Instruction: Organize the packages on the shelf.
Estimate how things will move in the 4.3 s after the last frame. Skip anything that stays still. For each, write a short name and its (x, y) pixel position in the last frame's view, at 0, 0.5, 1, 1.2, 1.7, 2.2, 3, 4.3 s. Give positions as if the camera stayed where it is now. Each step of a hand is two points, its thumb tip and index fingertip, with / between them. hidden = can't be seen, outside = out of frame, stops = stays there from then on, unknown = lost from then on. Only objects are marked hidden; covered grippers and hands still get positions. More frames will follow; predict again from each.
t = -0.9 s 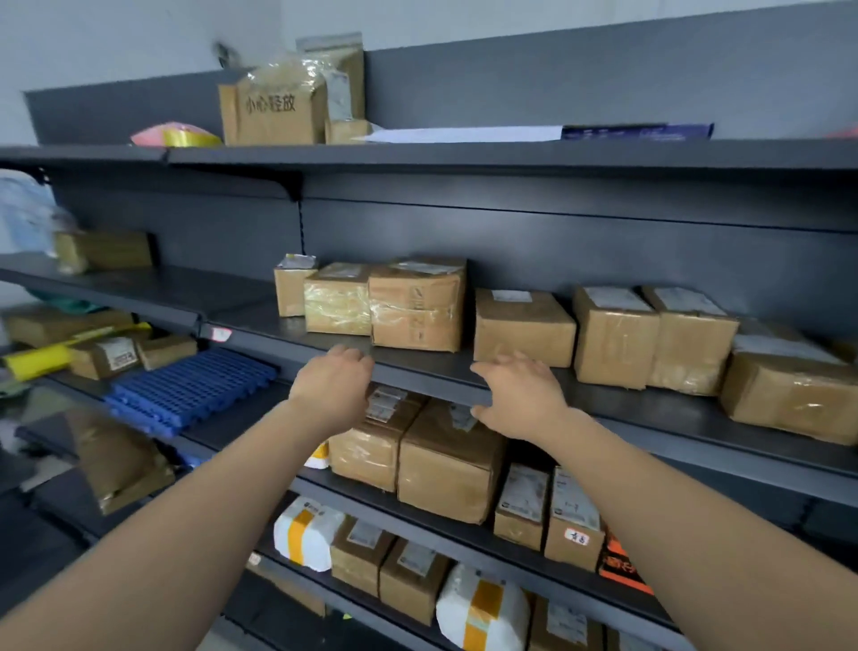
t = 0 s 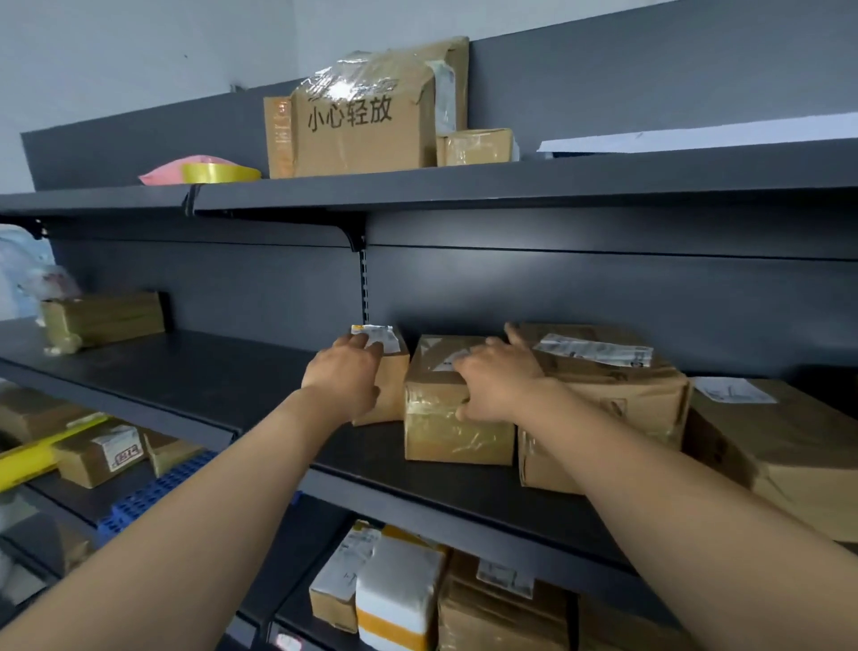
small narrow cardboard box: (379, 377) (366, 377) (346, 388) (345, 391) (345, 391) (348, 383) stops
cardboard box with yellowish tape: (457, 403) (440, 384) (422, 401) (425, 403) (427, 402) (413, 401) stops
large crumpled cardboard box: (606, 403) (606, 403) (606, 403) (606, 403) (606, 403) (587, 414) (558, 408) (539, 406)
low flat cardboard box: (778, 450) (778, 450) (778, 450) (778, 450) (778, 450) (802, 475) (730, 458) (741, 475)
left hand: (374, 384)/(377, 345) (366, 385)/(376, 341) (339, 398)/(360, 354) (336, 400)/(352, 362) (342, 414)/(369, 343) (567, 406)/(565, 334) (539, 423)/(563, 359) (814, 441)/(792, 348)
right hand: (458, 404)/(455, 368) (439, 391)/(437, 351) (412, 406)/(425, 356) (411, 408)/(422, 358) (420, 399)/(436, 344) (688, 384)/(705, 360) (687, 482)/(691, 423) outside

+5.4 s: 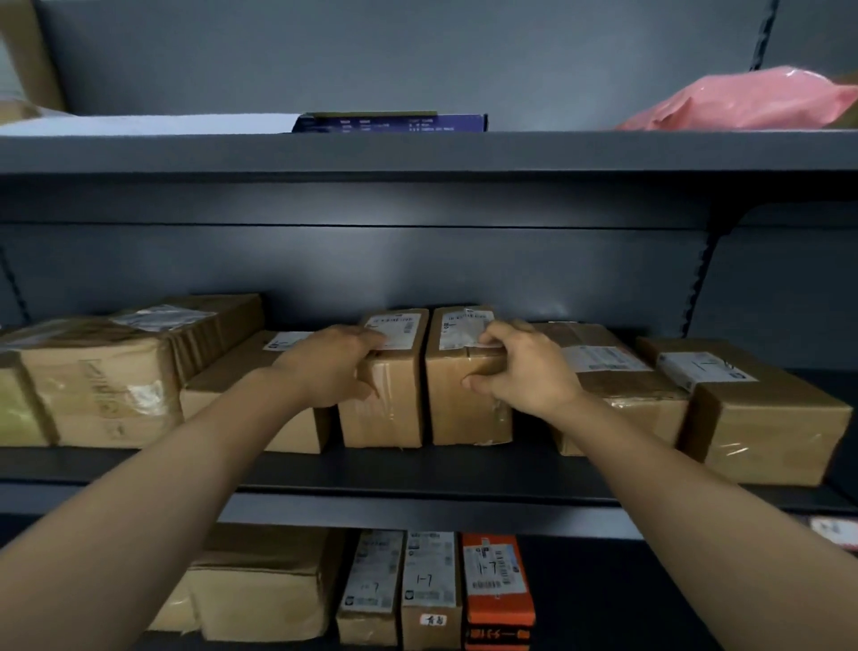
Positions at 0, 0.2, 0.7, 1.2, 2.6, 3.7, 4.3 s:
tall narrow cardboard box with label: (385, 378) (372, 381) (368, 383) (366, 375) stops
tall narrow cardboard box with label: (466, 376) (457, 378) (450, 380) (482, 387) (444, 368) stops
taped cardboard box with wide label: (614, 387) (614, 387) (614, 387) (614, 387) (567, 390) (546, 388) (556, 391)
smooth cardboard box with small label: (748, 409) (748, 409) (748, 409) (736, 418) (676, 397) (640, 393) (647, 393)
left hand: (378, 393)/(390, 340) (362, 394)/(376, 346) (401, 350)/(394, 312) (499, 331)/(512, 315) (555, 420)/(554, 378) (539, 404)/(540, 365) (528, 437)/(535, 387)
right hand: (462, 379)/(478, 341) (451, 382)/(466, 339) (458, 381)/(476, 321) (655, 394)/(671, 333) (691, 422)/(676, 350) (657, 411)/(652, 350) (672, 447)/(673, 372)

